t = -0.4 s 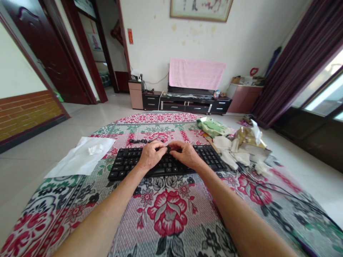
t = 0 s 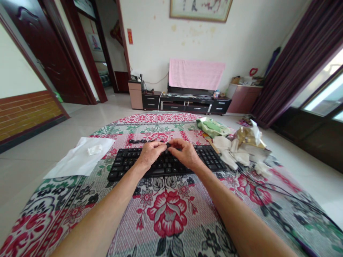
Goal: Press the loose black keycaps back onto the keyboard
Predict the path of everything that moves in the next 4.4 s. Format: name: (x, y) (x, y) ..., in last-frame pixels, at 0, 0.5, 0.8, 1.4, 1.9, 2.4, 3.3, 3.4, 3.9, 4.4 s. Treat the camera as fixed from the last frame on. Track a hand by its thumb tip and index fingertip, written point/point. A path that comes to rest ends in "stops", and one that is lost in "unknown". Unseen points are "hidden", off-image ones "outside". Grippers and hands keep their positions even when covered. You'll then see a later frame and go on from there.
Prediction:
small black keycap: (168, 146) (168, 147) (169, 148) (168, 150) (168, 153) stops
left hand: (167, 146)/(168, 147) (167, 149)/(168, 148) (167, 149)/(169, 148) (165, 148)/(167, 153) (164, 150)/(167, 152) (165, 152)/(167, 154) (168, 155)/(168, 157) (167, 156)/(167, 157) (156, 146)/(157, 148) (154, 148)/(154, 150)
right hand: (169, 149)/(168, 144) (172, 150)/(168, 146) (172, 150)/(168, 147) (171, 152)/(167, 150) (172, 156)/(169, 154) (171, 156)/(169, 154) (171, 156)/(169, 157) (171, 156)/(169, 158) (178, 146)/(175, 147) (178, 148)/(176, 147)

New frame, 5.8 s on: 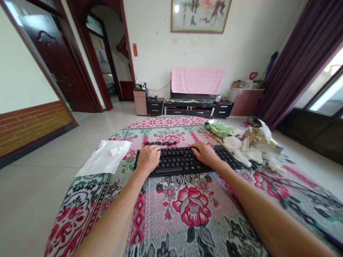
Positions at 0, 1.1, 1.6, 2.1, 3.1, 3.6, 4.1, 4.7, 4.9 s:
small black keycap: (175, 143) (174, 143) (175, 143) (182, 143) (180, 146) (176, 150) stops
left hand: (159, 151)/(161, 150) (160, 151)/(161, 150) (160, 150)/(161, 150) (160, 151)/(161, 150) (160, 150)/(162, 148) (175, 154)/(178, 147) (173, 151)/(174, 148) stops
right hand: (193, 149)/(190, 148) (178, 145)/(174, 144) (180, 142)/(175, 143) (185, 144)/(177, 143) (182, 148)/(175, 146) (178, 150)/(173, 146) (177, 150)/(175, 146) (176, 153)/(175, 150) (177, 152)/(174, 151)

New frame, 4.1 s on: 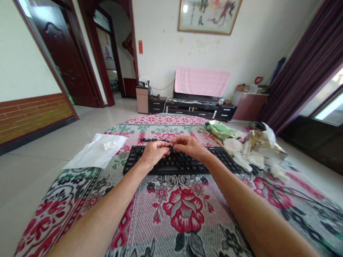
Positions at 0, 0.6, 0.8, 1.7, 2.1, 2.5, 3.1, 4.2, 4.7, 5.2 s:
small black keycap: (171, 147) (170, 148) (171, 147) (171, 150) (169, 149) (169, 149) (170, 150) (177, 154) stops
left hand: (169, 149)/(171, 146) (169, 149)/(171, 146) (169, 149)/(171, 146) (169, 150)/(171, 147) (166, 150)/(170, 146) (166, 150)/(170, 147) (168, 150)/(170, 147) (165, 150)/(169, 148) (171, 155)/(175, 155) (171, 158)/(178, 157)
right hand: (173, 148)/(171, 144) (172, 151)/(171, 148) (173, 150)/(170, 149) (173, 151)/(171, 150) (173, 150)/(170, 150) (174, 151)/(171, 152) (172, 152)/(170, 148) (180, 155)/(176, 155) stops

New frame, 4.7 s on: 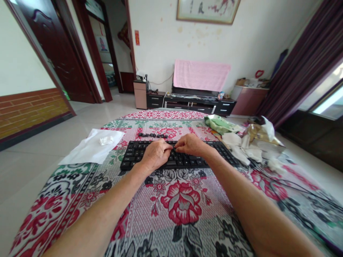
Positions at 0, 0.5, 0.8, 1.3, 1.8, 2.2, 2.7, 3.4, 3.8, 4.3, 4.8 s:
small black keycap: (166, 136) (166, 136) (166, 136) (166, 136) (166, 136) (164, 136) (170, 137) (169, 147) stops
left hand: (169, 149)/(173, 150) (169, 153)/(176, 152) (170, 153)/(176, 153) (156, 142)/(160, 141) (157, 143)/(158, 145) stops
right hand: (178, 150)/(174, 151) (178, 150)/(175, 152) (179, 149)/(176, 151) (182, 139)/(179, 141) (172, 136)/(169, 135) (168, 138)/(166, 138) (172, 138)/(171, 137) (173, 150)/(168, 149) (174, 149)/(169, 150) (173, 148)/(170, 151) (172, 147)/(170, 150)

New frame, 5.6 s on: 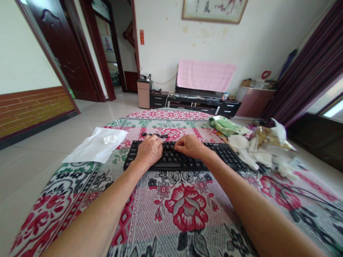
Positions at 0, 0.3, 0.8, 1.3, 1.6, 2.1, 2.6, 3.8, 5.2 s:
left hand: (161, 144)/(163, 145) (161, 144)/(163, 145) (167, 147)/(172, 147) (169, 150)/(175, 150) (169, 152)/(175, 152) (169, 152)/(174, 152) (152, 134)/(159, 133) (141, 138)/(144, 138) (168, 139)/(169, 138)
right hand: (177, 148)/(176, 151) (178, 151)/(176, 153) (179, 150)/(177, 153) (179, 151)/(177, 153) (179, 151)/(177, 153) (178, 151)/(175, 152) (183, 137)/(180, 142) (184, 140)/(183, 145) (184, 140)/(184, 144)

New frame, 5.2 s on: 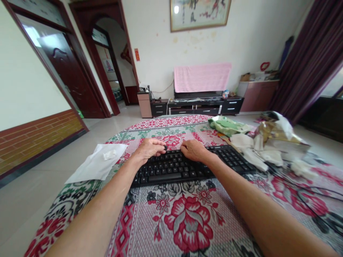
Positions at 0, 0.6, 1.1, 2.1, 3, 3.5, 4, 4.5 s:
small black keycap: (166, 148) (165, 149) (167, 150) (169, 156) stops
left hand: (165, 148)/(166, 146) (164, 150)/(168, 146) (164, 153)/(170, 144) (165, 157)/(168, 157) (167, 160)/(168, 161) stops
right hand: (182, 146)/(183, 151) (183, 146)/(184, 151) (170, 151)/(167, 150) (174, 159)/(176, 162) (174, 160)/(172, 163) (174, 160)/(172, 163) (174, 158)/(174, 163) (173, 157)/(174, 162)

